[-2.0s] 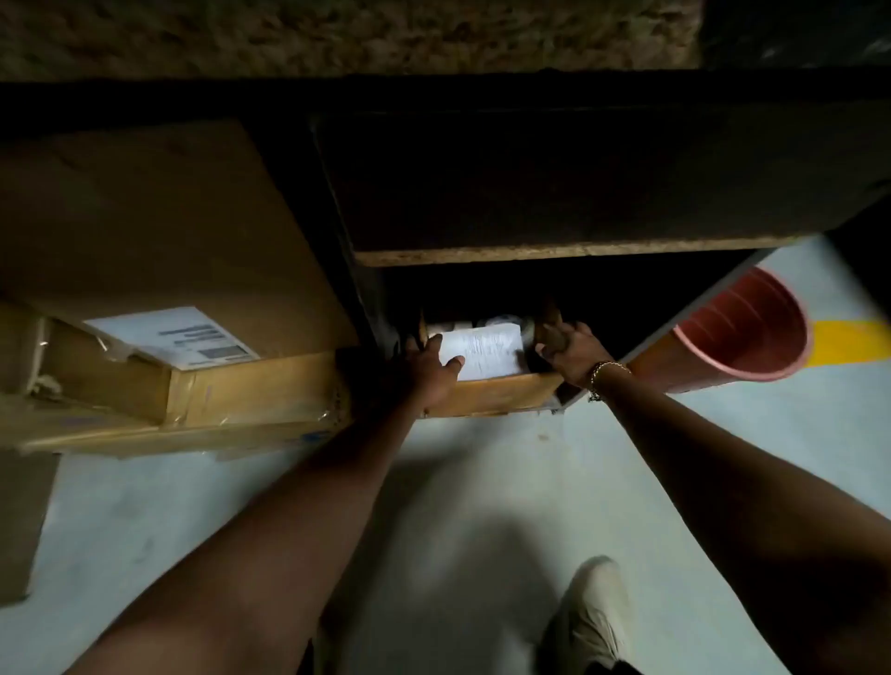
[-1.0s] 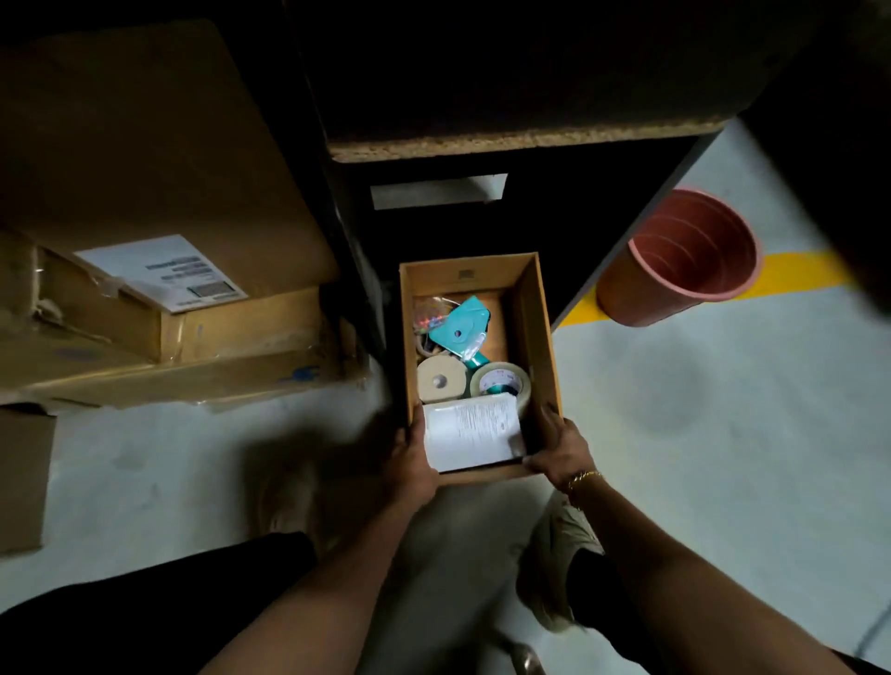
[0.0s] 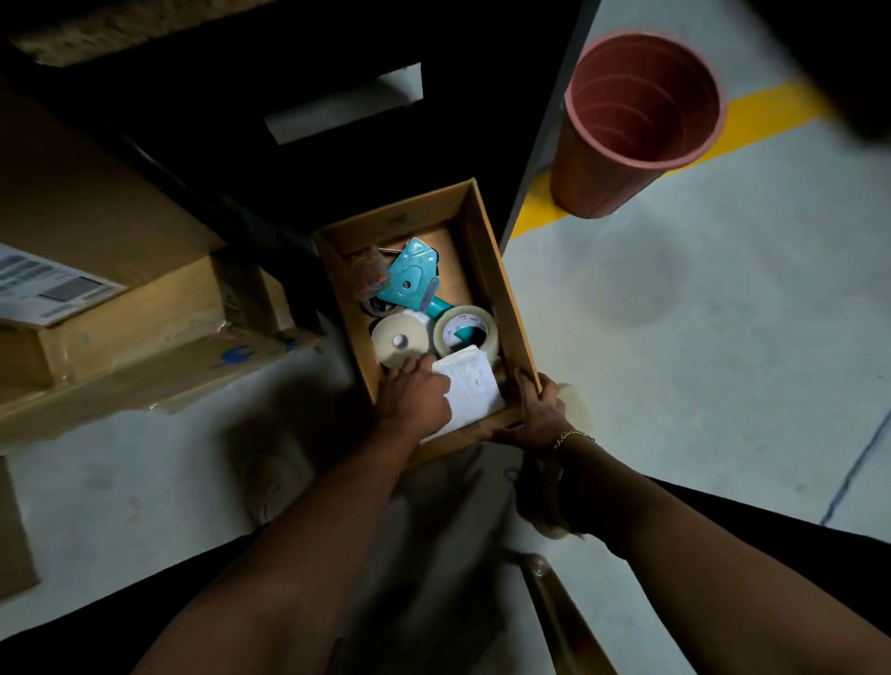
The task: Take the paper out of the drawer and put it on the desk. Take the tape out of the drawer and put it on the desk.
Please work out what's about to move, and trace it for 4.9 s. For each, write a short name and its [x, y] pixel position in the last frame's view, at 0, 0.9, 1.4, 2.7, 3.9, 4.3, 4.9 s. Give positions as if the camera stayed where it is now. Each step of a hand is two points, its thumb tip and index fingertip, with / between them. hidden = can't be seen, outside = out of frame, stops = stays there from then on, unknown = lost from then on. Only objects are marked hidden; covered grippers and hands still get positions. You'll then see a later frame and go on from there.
stack of white printed paper: [457, 391] [369, 347] hidden hidden hidden hidden hidden
clear tape roll with brown core: hidden [417, 428] [417, 428] [417, 428] [433, 388] [402, 364] hidden
clear tape roll with white printed core: [465, 334] [465, 334] [465, 334] [465, 334] [461, 337] [454, 285] hidden
left hand: [443, 399]/[447, 386] [306, 429]/[365, 404] unknown
right hand: [480, 433]/[519, 367] [434, 434]/[433, 402] unknown

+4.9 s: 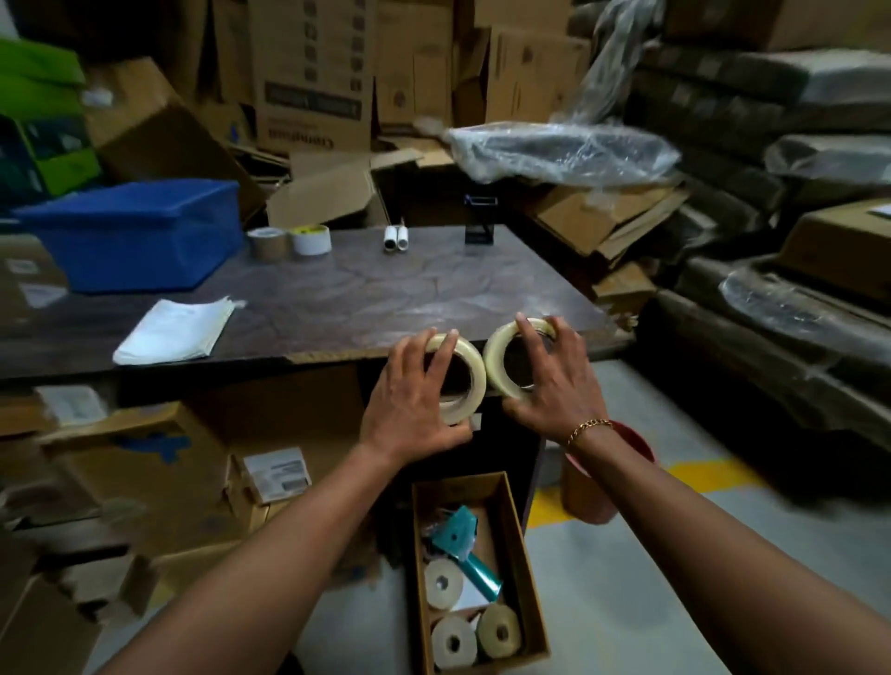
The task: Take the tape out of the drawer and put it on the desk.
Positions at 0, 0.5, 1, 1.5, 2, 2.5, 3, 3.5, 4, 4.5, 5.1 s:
clear tape roll with brown core: [451, 377] [487, 296] stops
clear tape roll with white printed core: [519, 358] [546, 287] [552, 297] stops
large white paper roll: [443, 583] [443, 583] [443, 583] [443, 583] [443, 583] [442, 567] [441, 575] [491, 578] [497, 593] [503, 581] [511, 525]
large white paper roll: [454, 643] [454, 643] [454, 643] [454, 643] [454, 643] [454, 643] [454, 643] [458, 628] [462, 614] [466, 600] [453, 525]
left hand: [473, 422]/[450, 331] [512, 310]/[475, 252] [523, 300]/[488, 260] [490, 393]/[482, 383] [438, 561]/[440, 528] [432, 593]/[434, 551] [439, 588]/[436, 545] [473, 617]/[461, 580] [481, 639]/[460, 597] [485, 630]/[467, 581] [463, 561]/[462, 494]
right hand: [508, 403]/[524, 316] [527, 321]/[547, 250] [535, 319]/[554, 267] [518, 393]/[524, 370] [470, 563]/[475, 528] [434, 599]/[439, 553] [437, 593]/[444, 557] [480, 600]/[501, 547] [489, 613]/[508, 560] [493, 600]/[517, 546] [495, 553]/[513, 485]

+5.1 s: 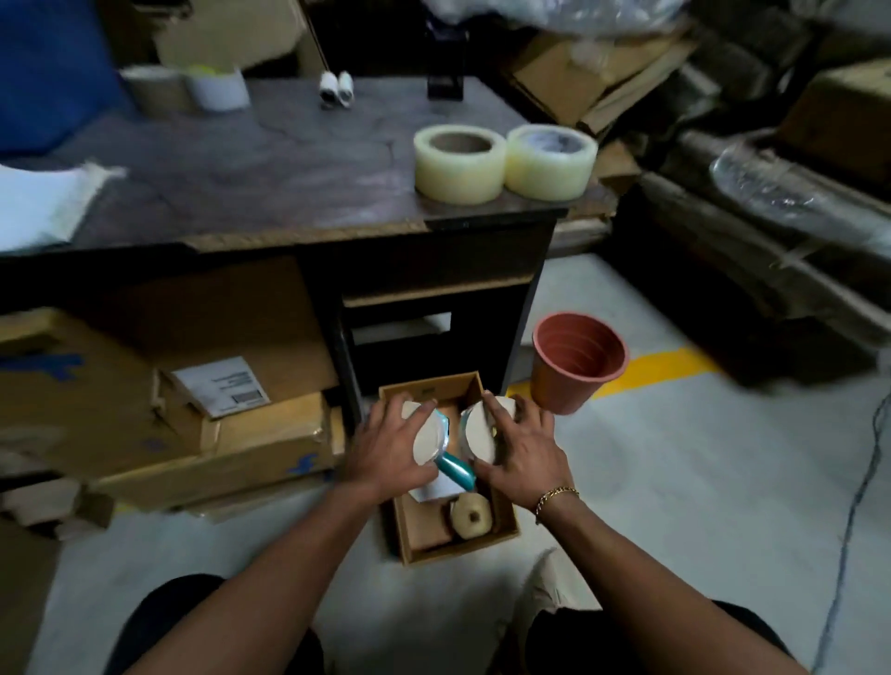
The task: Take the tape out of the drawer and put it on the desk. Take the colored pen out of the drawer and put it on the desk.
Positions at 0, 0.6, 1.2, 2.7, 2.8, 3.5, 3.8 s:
large white paper roll: [486, 429] [419, 211] [356, 151] hidden hidden [360, 156] [360, 156]
large white paper roll: [423, 433] [318, 209] [269, 155] hidden hidden [265, 161] [265, 161]
pack of colored pens: hidden hidden hidden [397, 416] [398, 415] [392, 386] [353, 351]
left hand: [435, 468]/[432, 400] [350, 264]/[322, 136] [320, 139]/[273, 91] [387, 452]/[392, 423] [388, 451]/[392, 422] [399, 396]/[409, 382] [360, 361]/[374, 345]
right hand: [470, 459]/[489, 389] [416, 266]/[432, 139] [321, 147]/[348, 99] [400, 425]/[391, 421] [398, 423]/[396, 419] [410, 420]/[396, 400] [366, 395]/[351, 365]

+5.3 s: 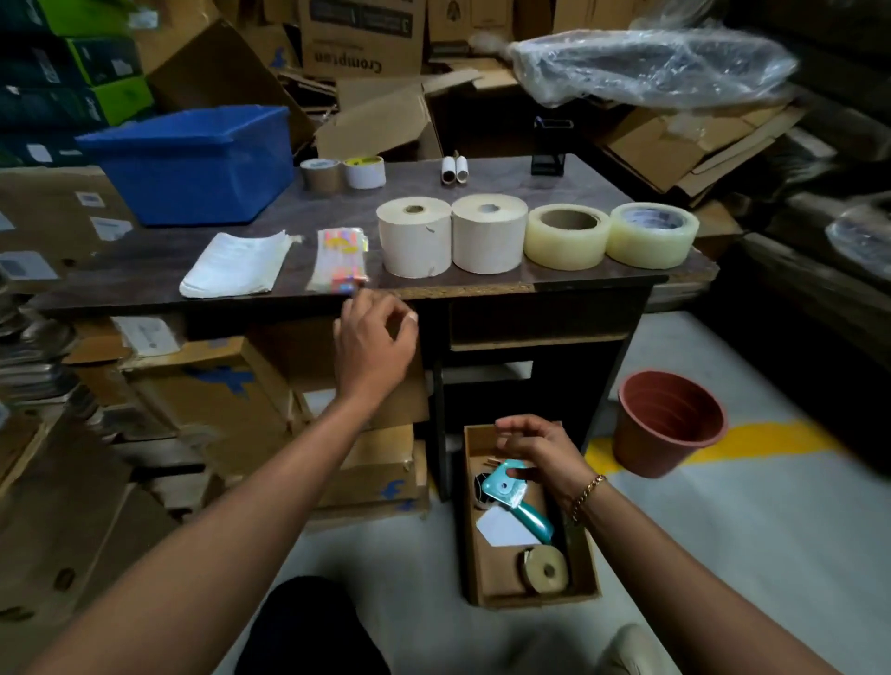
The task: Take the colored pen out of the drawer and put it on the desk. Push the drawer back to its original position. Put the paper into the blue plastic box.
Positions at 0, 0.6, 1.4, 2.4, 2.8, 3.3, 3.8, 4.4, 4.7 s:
open brown cardboard drawer box: [529, 515] [521, 508] [520, 475] [506, 434] [507, 431] [502, 383] [502, 383] hidden hidden
left hand: [411, 313]/[406, 318] [497, 569]/[494, 571] [492, 546]/[474, 505] [485, 451]/[465, 435] [493, 451]/[476, 427] [497, 414]/[479, 387] [430, 281]/[420, 298] [201, 225]/[204, 228] [207, 230]/[207, 239]
right hand: [502, 448]/[497, 429] [571, 566]/[576, 558] [551, 539]/[562, 519] [534, 447]/[544, 434] [527, 458]/[533, 441] [527, 418]/[536, 403] [461, 271]/[465, 268] [246, 199]/[271, 210] [234, 217]/[243, 224]

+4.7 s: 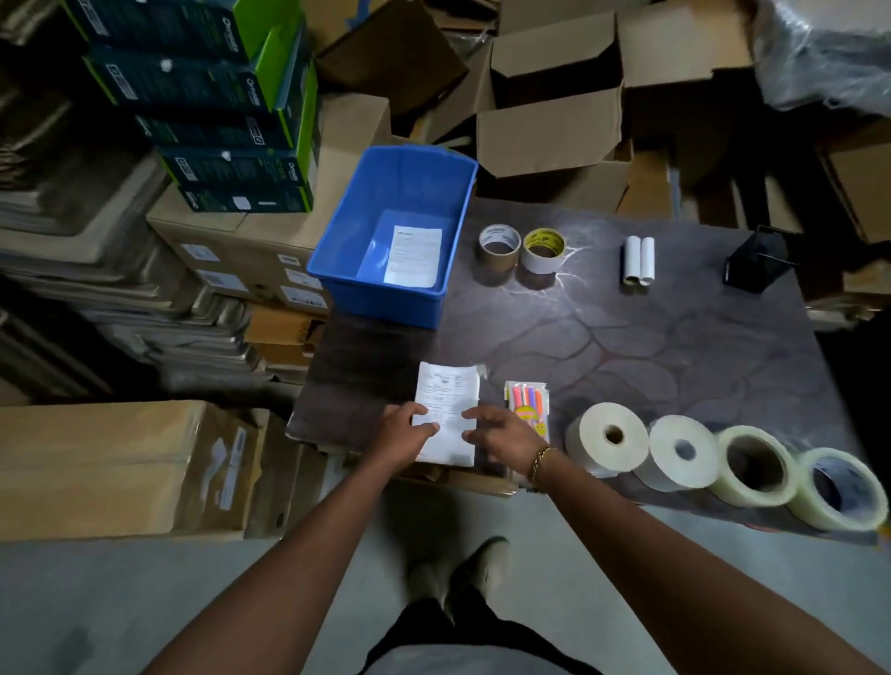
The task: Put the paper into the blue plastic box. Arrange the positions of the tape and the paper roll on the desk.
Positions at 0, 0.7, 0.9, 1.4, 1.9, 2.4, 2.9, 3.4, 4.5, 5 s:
stack of white printed paper: [447, 413] [455, 403] [476, 359] [464, 220] [412, 251] stops
thin brown tape roll: [498, 248] [498, 248] [498, 248] [498, 248] [498, 248] [498, 248] [498, 248] [507, 246] [788, 400] [791, 418]
thin white tape roll with yellow core: [543, 250] [543, 250] [543, 250] [543, 250] [543, 250] [543, 250] [543, 250] [545, 257] [858, 408] [885, 419]
left hand: [435, 423]/[427, 412] [428, 408]/[448, 392] [450, 366]/[469, 349] [444, 234]/[462, 209] [394, 257]/[413, 244] [423, 222]/[430, 215] [533, 250]/[529, 228] [515, 262]/[510, 224] [814, 428]/[796, 373] [824, 477]/[793, 422]
right hand: [464, 434]/[461, 417] [473, 418]/[466, 404] [484, 369]/[479, 355] [474, 244]/[470, 224] [504, 283]/[497, 269] [537, 291]/[531, 279] [548, 262]/[560, 243] [534, 267]/[557, 235] [830, 423]/[857, 387] [856, 486]/[869, 447]

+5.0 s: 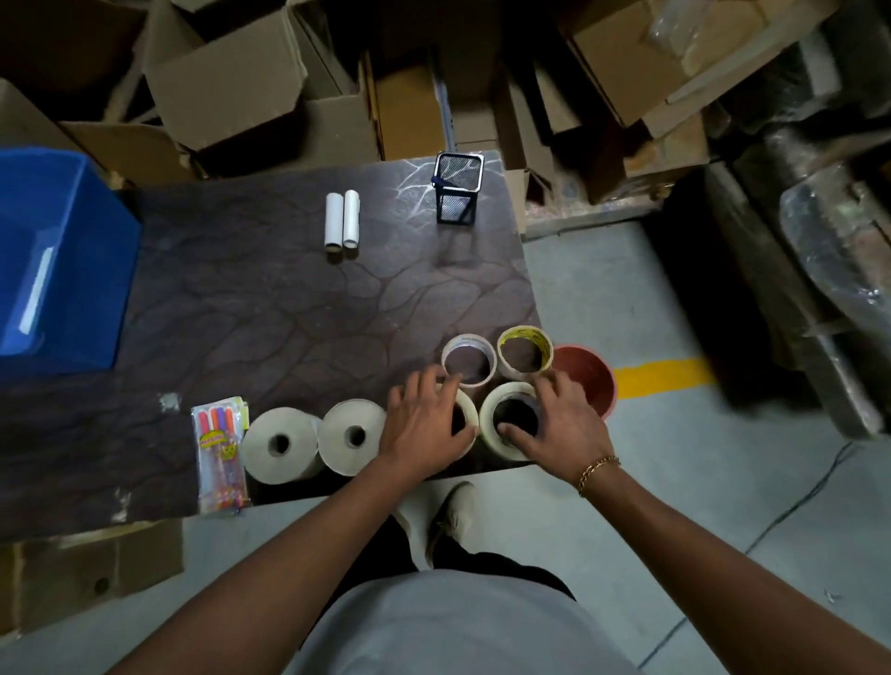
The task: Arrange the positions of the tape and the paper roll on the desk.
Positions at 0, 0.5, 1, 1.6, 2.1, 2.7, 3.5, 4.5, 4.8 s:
clear tape roll with brown core: [448, 422] [446, 422] [359, 349] [172, 257] [168, 235] stops
clear tape roll with white printed core: [515, 420] [516, 418] [438, 335] [248, 244] [238, 231] stops
slim white paper tube: [334, 223] [334, 223] [334, 223] [334, 223] [334, 223] [331, 217] [420, 333] [490, 415] [490, 416]
slim white paper tube: [351, 220] [351, 220] [351, 220] [351, 220] [351, 220] [350, 215] [442, 332] [513, 416] [512, 415]
left hand: [477, 426]/[457, 374] [449, 468]/[452, 396] [375, 389]/[344, 311] [186, 278]/[147, 227] [196, 244]/[160, 195] [329, 244]/[339, 234] [424, 375]/[435, 356] [498, 454]/[506, 431] [493, 453]/[499, 419]
right hand: [502, 427]/[525, 379] [487, 451]/[520, 383] [411, 369]/[447, 291] [213, 267]/[237, 204] [207, 230]/[247, 193] [340, 244]/[348, 218] [442, 357]/[427, 347] [515, 445]/[506, 423] [522, 449]/[514, 411]

